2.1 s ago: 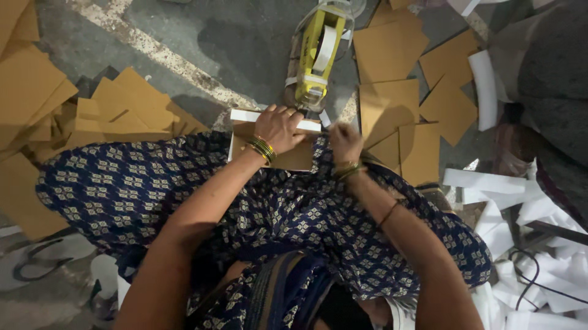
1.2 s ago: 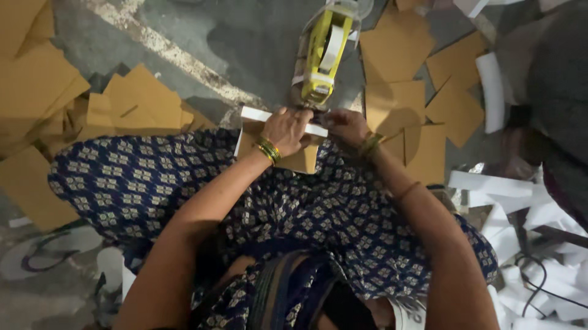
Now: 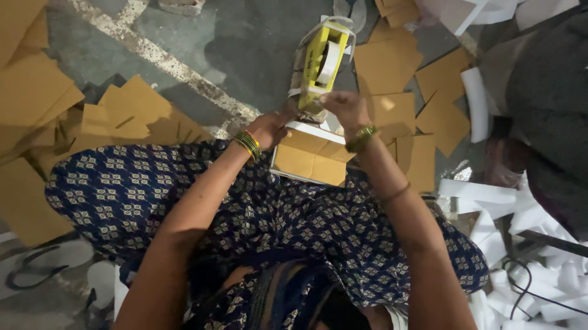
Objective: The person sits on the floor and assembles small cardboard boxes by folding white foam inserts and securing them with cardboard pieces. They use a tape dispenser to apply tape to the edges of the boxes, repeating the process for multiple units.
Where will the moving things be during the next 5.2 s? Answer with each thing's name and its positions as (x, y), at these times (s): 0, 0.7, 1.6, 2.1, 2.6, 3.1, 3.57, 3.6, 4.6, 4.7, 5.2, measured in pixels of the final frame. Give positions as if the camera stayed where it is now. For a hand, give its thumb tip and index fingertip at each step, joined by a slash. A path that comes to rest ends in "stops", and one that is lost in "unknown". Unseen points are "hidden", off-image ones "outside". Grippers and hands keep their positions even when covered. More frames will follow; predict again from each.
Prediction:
white foam and cardboard corner assembly: (311, 153) (315, 150) (312, 160) (313, 161) (318, 152) (302, 131) (281, 140) (280, 140) (277, 146) (280, 147) (283, 144)
left hand: (289, 129)/(295, 115) (296, 140)/(295, 122) (298, 140)/(299, 123) (300, 146)/(302, 126) (296, 156)/(296, 131) (298, 124)/(300, 104) (295, 134)/(302, 123) (294, 134)/(301, 124) (307, 145)/(302, 126) (303, 142)/(302, 128) (317, 150)/(314, 132)
right hand: (323, 99)/(324, 98) (294, 146)/(293, 144) (314, 120)/(313, 118) (303, 133)/(300, 129) (295, 140)/(298, 125) (329, 141)/(334, 132) (326, 92)/(327, 93) (324, 92)/(324, 91) (329, 141)/(330, 139) (334, 121)/(332, 121) (316, 142)/(316, 137)

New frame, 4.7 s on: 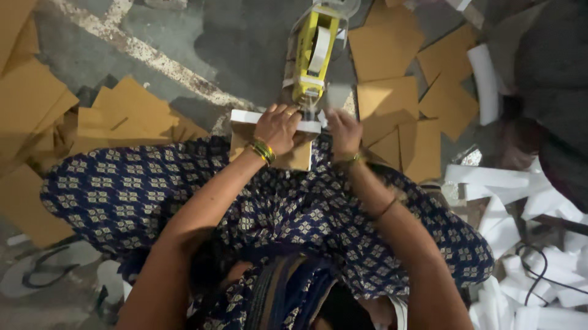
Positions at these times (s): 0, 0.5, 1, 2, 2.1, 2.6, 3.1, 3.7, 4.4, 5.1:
white foam and cardboard corner assembly: (273, 140) (276, 138) (276, 143) (302, 148) (306, 146) (310, 145) (313, 141) (309, 148) (310, 154) (313, 147)
left hand: (296, 135)/(294, 121) (310, 143)/(306, 125) (303, 128)/(310, 117) (285, 129)/(290, 115) (285, 129)/(292, 119) (291, 137)/(291, 117) (293, 131)/(290, 117) (292, 132)/(291, 119) (290, 131)/(296, 117) (294, 145)/(285, 127)
right hand: (326, 112)/(325, 113) (310, 135)/(311, 130) (303, 149)/(306, 125) (315, 123)/(314, 120) (302, 137)/(302, 136) (290, 141)/(291, 139) (315, 107)/(318, 118) (305, 111)/(304, 110) (300, 124)/(304, 121) (348, 140)/(339, 123)

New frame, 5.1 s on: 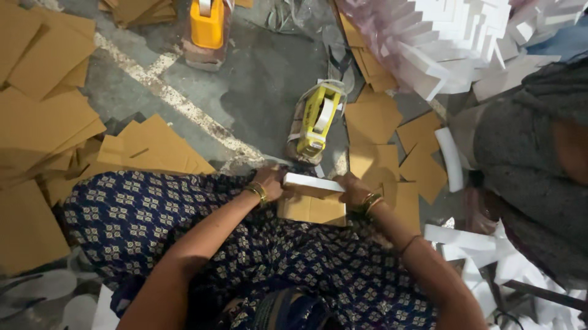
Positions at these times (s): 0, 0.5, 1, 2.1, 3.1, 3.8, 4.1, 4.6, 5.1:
white foam and cardboard corner assembly: (312, 198) hidden hidden outside outside outside hidden hidden hidden
white folded foam insert: hidden hidden hidden hidden (310, 180) (380, 160) (324, 183) (344, 178) (344, 197)
brown cardboard sheet: (154, 147) (154, 147) (152, 139) (136, 150) (155, 120) (265, 155) (278, 166) (275, 171) (285, 165)
left hand: (292, 197)/(285, 181) (217, 167)/(208, 144) (217, 157)/(213, 152) (205, 175)/(201, 173) (151, 104)/(139, 98) (271, 126)/(269, 117) (296, 142)/(295, 132) (294, 149)/(299, 141) (312, 161)/(316, 149)
right hand: (340, 197)/(332, 181) (430, 48)/(443, 25) (396, 29)/(405, 6) (413, 42)/(422, 33) (341, 207)/(340, 188) (403, 186)/(413, 168) (318, 197)/(334, 178) (323, 191)/(316, 179) (353, 171)/(344, 160)

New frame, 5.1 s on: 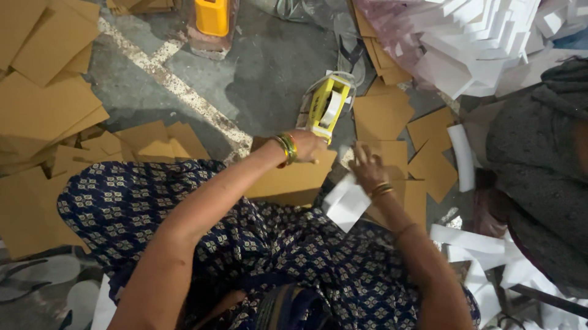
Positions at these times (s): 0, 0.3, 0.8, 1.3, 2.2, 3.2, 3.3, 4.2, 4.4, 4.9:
white folded foam insert: (349, 200) (373, 171) (370, 222) (300, 208) (287, 200) (289, 195) (285, 195) (298, 178) (298, 180) (301, 182)
brown cardboard sheet: (289, 171) (286, 172) (295, 167) (298, 168) (305, 168) hidden hidden hidden hidden hidden
brown creased cardboard sheet: (382, 115) (382, 115) (382, 115) (382, 115) (382, 115) (382, 115) (382, 115) (382, 115) (382, 103) (410, 104)
left hand: (317, 164)/(322, 151) (313, 154)/(318, 145) (305, 159)/(322, 140) (306, 164)/(316, 150) (309, 168)/(313, 156) (298, 192)/(303, 175) (302, 193)/(289, 175) (304, 171)/(292, 156) stops
right hand: (360, 173)/(351, 162) (413, 167)/(413, 149) (398, 207)/(392, 192) (332, 197)/(328, 184) (322, 200)/(318, 185) (310, 190)/(319, 167) (308, 188)/(317, 169) (349, 145)/(356, 137) (355, 117)/(380, 97) (411, 101)/(415, 101)

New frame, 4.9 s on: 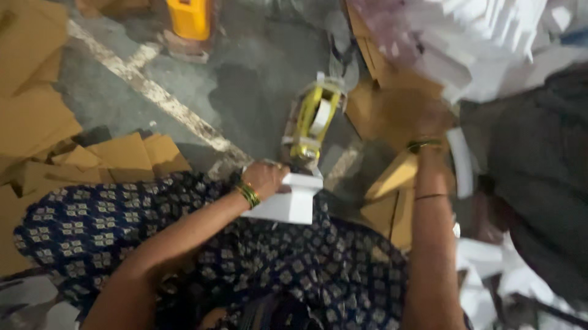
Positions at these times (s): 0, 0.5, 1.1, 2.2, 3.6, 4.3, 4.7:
white folded foam insert: (287, 198) (282, 203) (251, 208) (296, 192) (281, 183) (277, 187) (281, 182)
brown creased cardboard sheet: (406, 112) (370, 151) (294, 208) (280, 208) stops
left hand: (291, 187)/(281, 173) (286, 190)/(278, 177) (297, 175)/(297, 165) (285, 198)/(295, 175) (292, 192)/(290, 171) (295, 201)/(295, 174) (298, 197)/(297, 179)
right hand: (408, 104)/(413, 103) (382, 171)/(386, 171) (285, 229)/(280, 212) (257, 231)/(269, 203) (315, 181)/(309, 171) (303, 200)/(302, 189) (300, 200)/(302, 190)

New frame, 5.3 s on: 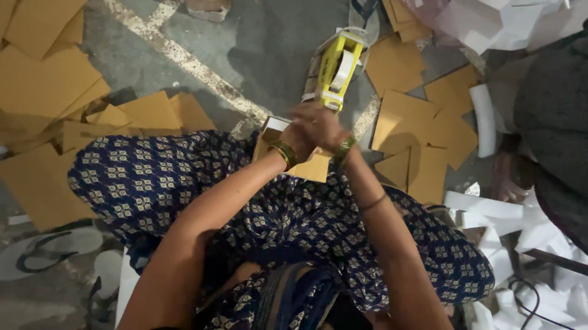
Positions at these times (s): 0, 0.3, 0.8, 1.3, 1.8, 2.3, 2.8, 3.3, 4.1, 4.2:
white folded foam insert: (283, 128) (310, 143) (300, 138) (300, 134) (298, 131) (294, 129) (301, 140) (300, 133) (332, 139) (325, 136)
brown creased cardboard sheet: (296, 161) (301, 164) (302, 163) (296, 157) (291, 155) (290, 154) (291, 163) (291, 156) (319, 159) (316, 156)
left hand: (314, 149)/(320, 136) (314, 151)/(313, 133) (310, 145)/(316, 135) (314, 144)/(321, 126) (314, 144)/(314, 124) (313, 140)/(306, 122) (315, 156)/(316, 137) (309, 140)/(315, 129) (302, 128)/(309, 117) (303, 129)/(310, 115)
right hand: (299, 122)/(292, 112) (263, 133)/(271, 132) (303, 115)/(303, 107) (341, 96)/(341, 97) (322, 154)/(323, 153) (339, 121)/(337, 125) (322, 155)/(323, 150) (319, 153)/(323, 134) (341, 97)/(339, 100) (343, 107)/(340, 110)

